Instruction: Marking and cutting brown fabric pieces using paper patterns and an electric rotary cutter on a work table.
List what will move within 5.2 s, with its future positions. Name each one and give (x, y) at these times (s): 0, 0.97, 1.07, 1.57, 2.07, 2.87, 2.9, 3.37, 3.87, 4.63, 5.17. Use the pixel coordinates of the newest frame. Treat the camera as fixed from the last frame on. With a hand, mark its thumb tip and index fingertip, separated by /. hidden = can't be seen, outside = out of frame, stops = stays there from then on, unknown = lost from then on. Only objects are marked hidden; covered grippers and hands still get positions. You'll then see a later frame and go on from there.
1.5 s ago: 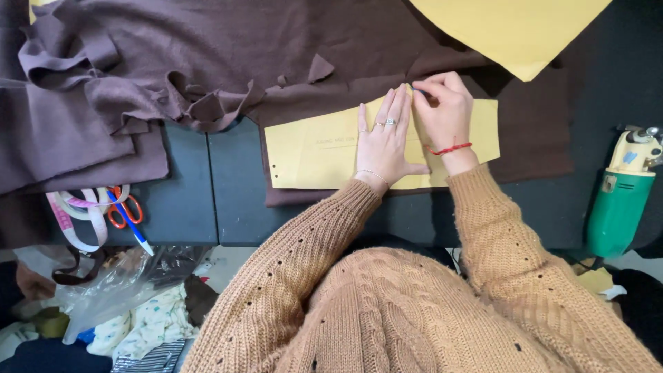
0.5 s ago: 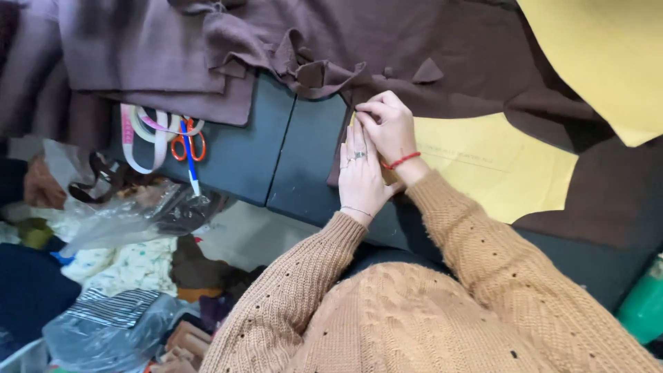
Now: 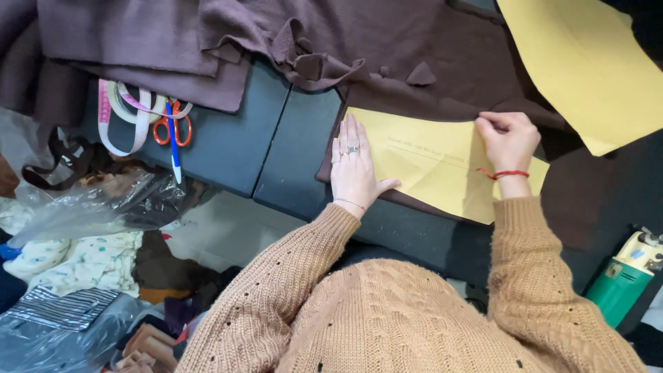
blue tailor's chalk: hidden hidden hidden (510, 217) hidden hidden hidden hidden (569, 264) (580, 255) (587, 250)
white and pink measuring tape: (124, 116) (124, 116) (124, 116) (124, 116) (171, 132) (363, 217) (359, 213) (363, 201) (440, 226) (465, 189) (464, 179)
left hand: (396, 186)/(359, 122) (358, 147)/(367, 133) (355, 147)/(364, 132) (354, 169)/(353, 148) (238, 126)/(234, 128) (494, 217)/(515, 204) (491, 220)/(512, 205) (300, 140)/(276, 136) (541, 227)/(551, 230) (536, 212)/(534, 200) (539, 210)/(562, 211)
right hand: (476, 122)/(481, 111) (469, 213)/(467, 213) (483, 221)/(480, 219) (512, 226)/(514, 211) (511, 229)/(506, 225) (532, 233)/(543, 182) (535, 232)/(554, 180) (478, 223)/(476, 209) (587, 237)/(558, 219) (582, 226)/(581, 229) (572, 235)/(582, 233)

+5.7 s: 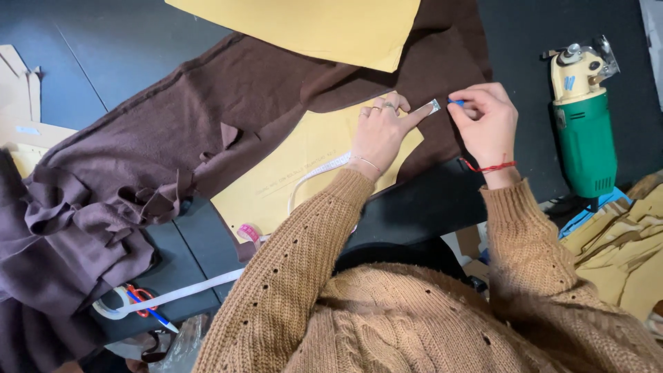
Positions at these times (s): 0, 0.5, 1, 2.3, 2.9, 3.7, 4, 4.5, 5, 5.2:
narrow yellow paper pattern: (316, 161) (316, 161) (316, 161) (339, 152) (332, 141) (332, 141) (311, 153) (159, 170) (40, 289) (40, 289)
blue tailor's chalk: (457, 104) (436, 109) hidden hidden hidden (465, 157) stops
white and pink measuring tape: (306, 179) (300, 183) (295, 205) (295, 208) (272, 236) outside (39, 341) stops
green electric rotary cutter: (583, 126) (583, 126) (583, 126) (583, 126) (583, 126) (566, 61) (552, 180) (506, 239) (449, 210) (434, 209)
left hand: (404, 115)/(433, 107) (409, 116)/(431, 107) (418, 172)/(415, 171) (426, 138)/(419, 113) (356, 224)/(336, 186) (27, 263)/outside (252, 185)/(221, 165) (99, 222)/(101, 224) (368, 191)/(358, 171) (370, 184)/(363, 167)
right hand: (452, 106)/(453, 95) (443, 109)/(440, 104) (422, 132)/(425, 131) (427, 95)/(429, 91) (501, 123)/(504, 117) (549, 66)/(554, 70) (591, 151)/(542, 154) (493, 239)/(495, 231) (434, 220)/(457, 198) (417, 218)/(441, 196)

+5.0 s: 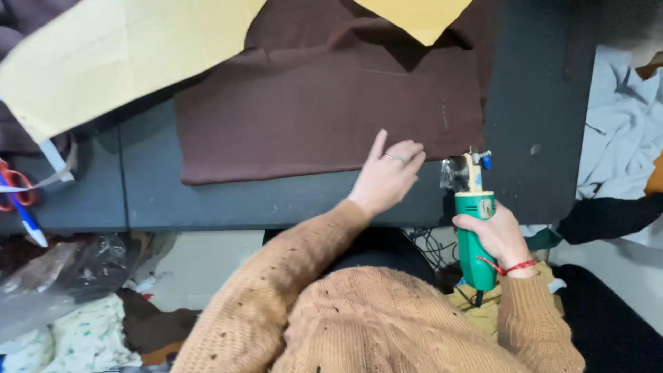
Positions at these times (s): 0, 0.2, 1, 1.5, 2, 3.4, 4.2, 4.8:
green electric rotary cutter: (474, 218) (464, 212) (456, 171) (454, 169) (452, 161) (540, 178) (579, 227) (573, 222)
left hand: (415, 176)/(423, 153) (416, 172)/(425, 153) (418, 169)/(424, 150) (417, 173)/(421, 155) (419, 163)/(417, 160) (497, 248)/(481, 191) stops
right hand: (453, 223)/(471, 214) (440, 217)/(460, 208) (432, 175)/(450, 171) (432, 176)/(451, 169) (429, 168)/(448, 162) (518, 188)/(504, 163) outside/(656, 151) outside/(661, 163)

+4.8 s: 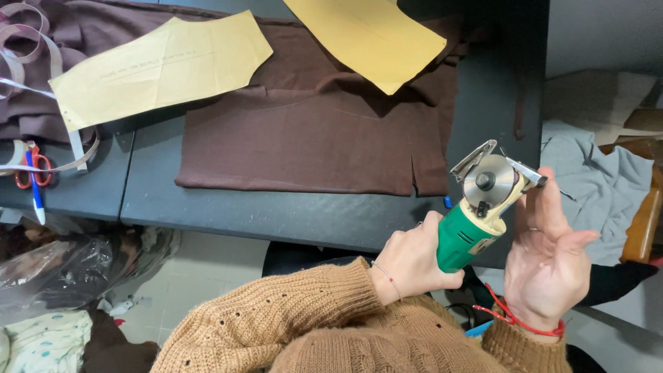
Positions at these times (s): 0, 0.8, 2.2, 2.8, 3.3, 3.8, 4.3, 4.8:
green electric rotary cutter: (474, 212) (476, 214) (476, 225) (434, 230) (426, 199) (429, 179) (471, 157) (441, 146)
left hand: (457, 272)/(437, 227) (458, 272)/(436, 229) (396, 215)/(392, 191) (385, 191)/(389, 188) (382, 192)/(389, 189) (389, 193)/(392, 193) (402, 196)/(394, 196) (392, 201)/(398, 181)
right hand: (599, 234)/(541, 184) (595, 228)/(540, 180) (455, 246)/(461, 225) (405, 236)/(423, 237) (397, 196)/(416, 209) (399, 177)/(417, 191) (481, 176)/(469, 157) (455, 165)/(444, 151)

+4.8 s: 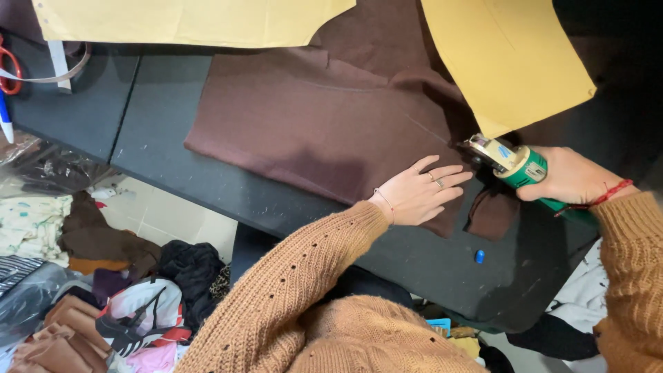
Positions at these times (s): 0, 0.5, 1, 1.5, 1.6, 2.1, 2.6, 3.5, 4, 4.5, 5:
green electric rotary cutter: (520, 167) (478, 145) (446, 123) (465, 89) (465, 82) (419, 75) (379, 77) (276, 70) (258, 72) (459, 153) (489, 190)
folded brown fabric piece: (331, 140) (331, 140) (331, 140) (331, 140) (331, 140) (331, 140) (331, 140) (331, 140) (301, 142) (263, 113) (239, 107)
left hand: (439, 207)/(456, 189) (437, 203)/(453, 185) (436, 200)/(452, 187) (397, 169)/(408, 166) (370, 144)/(377, 124) (367, 143)/(370, 117) (365, 142)/(366, 114) (370, 143)/(372, 118) (354, 173)/(357, 149) (182, 126)/(165, 116) (386, 207)/(387, 190)
right hand: (525, 196)/(519, 171) (480, 172)/(479, 141) (436, 146)/(444, 136) (475, 121)/(456, 93) (478, 111)/(452, 88) (440, 103)/(418, 73) (391, 106)/(380, 83) (283, 99)/(290, 76) (269, 106)/(262, 72) (455, 185)/(447, 155) (485, 213)/(485, 193)

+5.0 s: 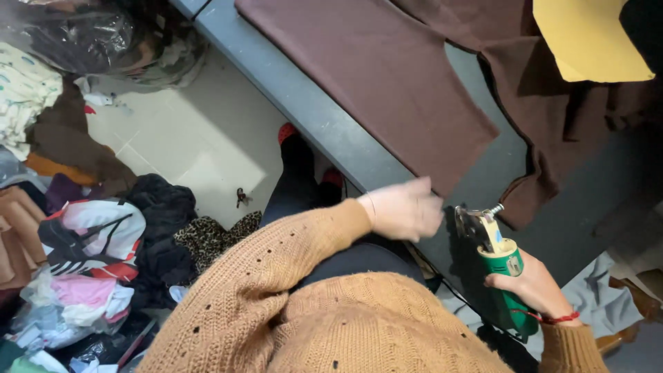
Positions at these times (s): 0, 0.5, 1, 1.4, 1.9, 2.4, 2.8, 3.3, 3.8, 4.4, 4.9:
green electric rotary cutter: (502, 264) (493, 239) (489, 227) (489, 223) (482, 217) (474, 210) (467, 201) (457, 188) (445, 176) (429, 147) (402, 107)
left hand: (416, 238)/(426, 224) (375, 152)/(384, 145) (379, 161)/(395, 151) (399, 170)/(411, 165) (403, 173)/(412, 172) (382, 148)/(391, 147) (376, 139)/(384, 137) (369, 139)/(376, 137) (359, 129)/(367, 114) (360, 126)/(365, 120) (357, 124)/(362, 119)
right hand: (491, 282)/(496, 265) (486, 260)/(486, 236) (487, 248)/(485, 227) (484, 244)/(484, 223) (475, 238)/(476, 215) (469, 230)/(470, 209) (461, 223)/(464, 202) (452, 211)/(455, 191) (439, 197)/(445, 181) (413, 170)/(431, 156) (384, 134)/(405, 122)

